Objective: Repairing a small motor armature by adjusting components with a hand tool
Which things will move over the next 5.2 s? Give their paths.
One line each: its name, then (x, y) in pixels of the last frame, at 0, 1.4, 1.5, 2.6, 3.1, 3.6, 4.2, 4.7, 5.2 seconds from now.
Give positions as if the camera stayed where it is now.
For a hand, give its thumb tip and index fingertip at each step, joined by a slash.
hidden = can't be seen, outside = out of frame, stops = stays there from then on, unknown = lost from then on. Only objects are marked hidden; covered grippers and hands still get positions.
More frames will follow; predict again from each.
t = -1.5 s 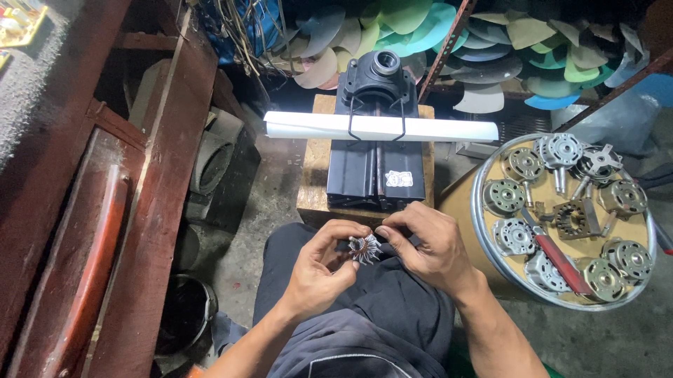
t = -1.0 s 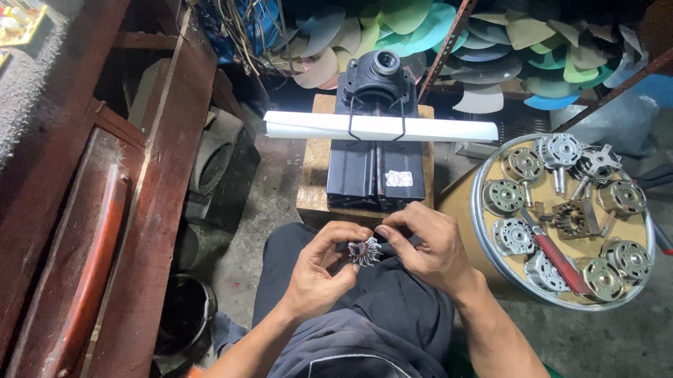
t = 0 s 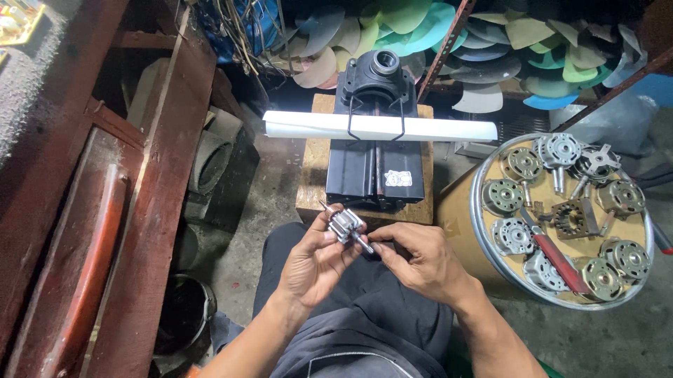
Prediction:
small metal motor armature: (346, 226) (357, 244) (358, 248) (366, 252) (366, 254) (367, 254) (366, 255) (362, 253) (346, 229)
left hand: (335, 238)/(341, 209) (361, 254)/(353, 225) (360, 258)/(353, 225) (352, 269)/(365, 248) (352, 270)/(365, 249) (352, 270)/(365, 249) (354, 268)/(365, 252) (350, 266)/(352, 242) (334, 242)/(339, 210)
right hand: (374, 240)/(369, 239) (369, 238)/(371, 230) (370, 237)/(372, 229) (379, 235)/(388, 234) (378, 232)/(387, 233) (378, 232)/(386, 231) (377, 232)/(385, 232) (380, 232)/(388, 234) (378, 250)/(375, 236)

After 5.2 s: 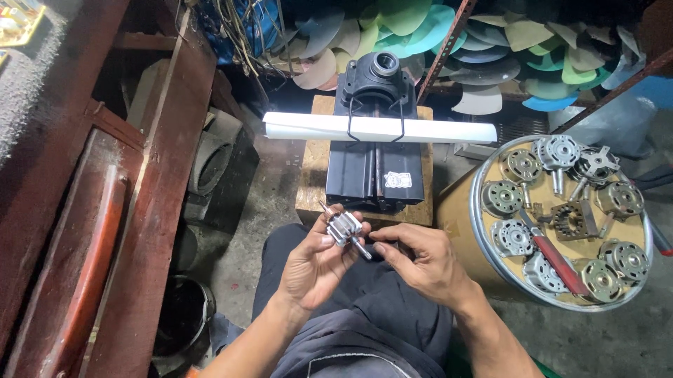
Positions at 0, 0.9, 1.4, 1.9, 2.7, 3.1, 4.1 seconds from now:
small metal motor armature: (345, 229) (352, 239) (360, 245) (361, 248) (363, 251) (361, 251) (350, 236)
left hand: (334, 242)/(338, 211) (347, 236)/(347, 226) (356, 240)/(358, 231) (360, 257)/(357, 230) (354, 265)/(362, 235) (353, 269)/(350, 232) (343, 234)/(346, 222)
right hand: (378, 250)/(374, 236) (368, 240)/(364, 239) (370, 230)/(366, 230) (369, 233)/(374, 229) (379, 235)/(385, 235) (379, 234)/(386, 237) (374, 247)/(368, 247)

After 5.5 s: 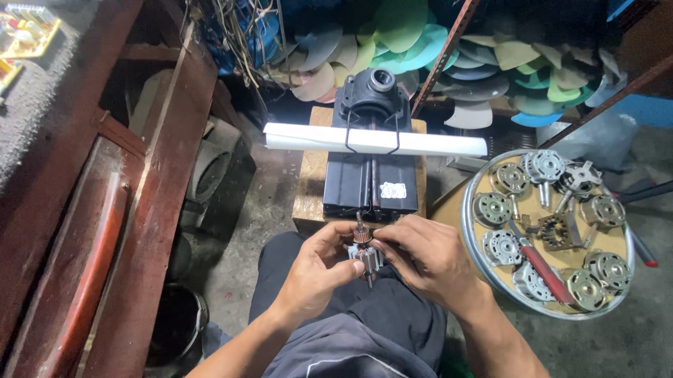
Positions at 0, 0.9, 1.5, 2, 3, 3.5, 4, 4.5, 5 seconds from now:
small metal motor armature: (365, 253) (367, 245) (367, 241) (365, 243) (359, 243) (344, 215) (353, 227) (357, 233) (359, 238)
left hand: (363, 264)/(363, 233) (356, 257)/(364, 224) (357, 252)/(370, 224) (356, 254)/(370, 225) (346, 251)/(358, 220) (332, 222)/(345, 198) (348, 221)/(348, 212) (354, 227)/(353, 219) (360, 240)/(359, 217)
right hand: (377, 245)/(379, 234) (383, 234)/(393, 235) (386, 227)/(395, 233) (386, 228)/(394, 236) (380, 235)/(388, 241) (382, 247)/(376, 236) (373, 233)/(365, 230) (370, 218)/(365, 217) (369, 218)/(368, 216)

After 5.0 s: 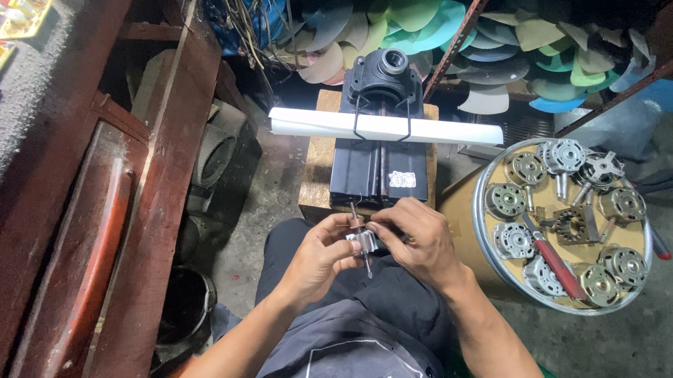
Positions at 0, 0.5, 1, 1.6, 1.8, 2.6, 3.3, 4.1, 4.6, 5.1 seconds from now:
small metal motor armature: (362, 242) (361, 245) (363, 241) (362, 244) (358, 240) (351, 223) (359, 237) stops
left hand: (363, 244)/(362, 220) (367, 254)/(365, 224) (354, 255)/(361, 223) (355, 256)/(359, 225) (345, 250)/(356, 212) (344, 224)/(346, 209) (359, 233)/(356, 221) (356, 232)/(356, 221) (359, 238)/(358, 224) (364, 250)/(364, 221)
right hand: (372, 223)/(372, 221) (374, 227)/(378, 228) (381, 227)/(387, 229) (382, 225)/(387, 231) (383, 227)/(382, 230) (384, 251)/(376, 242) (375, 226)/(371, 226) stops

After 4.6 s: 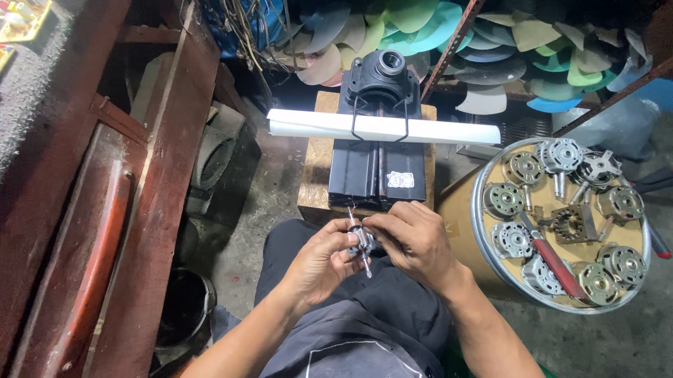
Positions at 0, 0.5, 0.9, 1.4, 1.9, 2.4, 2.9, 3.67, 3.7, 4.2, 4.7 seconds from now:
small metal motor armature: (360, 240) (359, 241) (363, 241) (363, 241) (362, 243) (361, 242) (356, 239) (350, 220) (352, 221) (358, 237) (363, 241)
left hand: (358, 238)/(357, 224) (363, 250)/(363, 221) (356, 255)/(362, 222) (355, 255)/(364, 226) (356, 253)/(367, 229) (354, 254)/(364, 231) (345, 248)/(353, 211) (338, 222)/(346, 205) (339, 222)/(347, 206) (355, 232)/(357, 221) (360, 235)/(360, 224)
right hand: (371, 225)/(367, 225) (369, 228)/(372, 227) (380, 226)/(390, 230) (381, 225)/(391, 230) (382, 226)/(391, 233) (380, 226)/(392, 233) (383, 229)/(387, 235) (388, 254)/(382, 245) (387, 253)/(382, 245) (374, 230)/(371, 230) (376, 222)/(372, 222)

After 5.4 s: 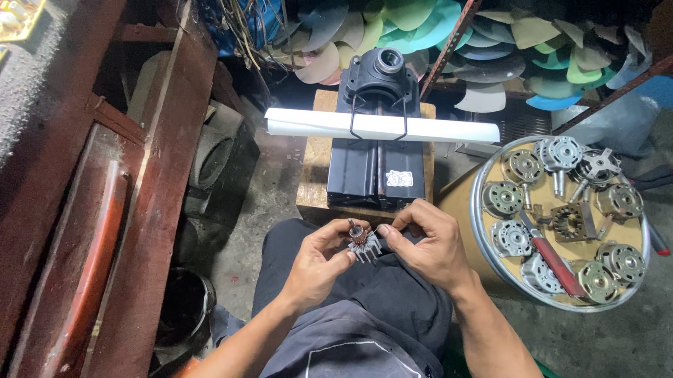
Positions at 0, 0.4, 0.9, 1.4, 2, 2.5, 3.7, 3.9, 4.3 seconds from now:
small metal motor armature: (363, 243) (363, 244) (362, 244) (348, 224) (358, 232) (359, 242) (363, 245) stops
left hand: (356, 258)/(365, 228) (356, 257)/(364, 230) (356, 256)/(363, 229) (333, 233)/(347, 203) (347, 228)/(353, 216) (356, 233)/(357, 225) (355, 258)/(365, 230) stops
right hand: (382, 227)/(393, 232) (381, 226)/(394, 233) (382, 226)/(394, 234) (380, 237)/(373, 236) (379, 244)/(375, 245) (372, 229)/(369, 230) (383, 227)/(389, 234) stops

